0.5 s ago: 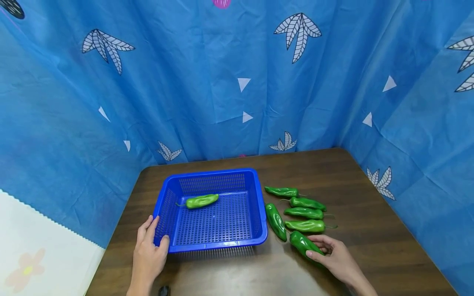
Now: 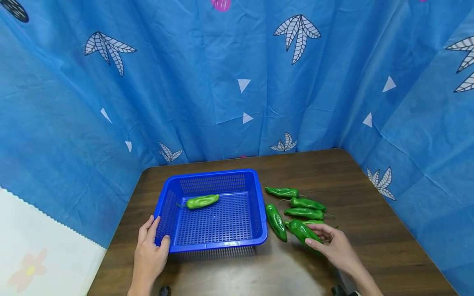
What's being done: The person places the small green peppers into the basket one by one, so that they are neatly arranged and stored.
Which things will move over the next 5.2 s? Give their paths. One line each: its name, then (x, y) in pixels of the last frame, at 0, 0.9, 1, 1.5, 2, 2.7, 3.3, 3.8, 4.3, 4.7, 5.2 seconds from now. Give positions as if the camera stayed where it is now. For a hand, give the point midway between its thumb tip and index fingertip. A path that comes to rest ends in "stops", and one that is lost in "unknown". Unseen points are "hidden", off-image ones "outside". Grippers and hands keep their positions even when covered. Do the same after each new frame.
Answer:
plump dark green pepper: (305, 234) (281, 202) (278, 201) (258, 189) (239, 184) (215, 187) (199, 192) (194, 193) (195, 199) (196, 202) (199, 208)
right hand: (307, 234) (282, 204) (279, 201) (259, 190) (238, 186) (215, 189) (199, 193) (193, 195) (194, 200) (196, 204) (199, 210)

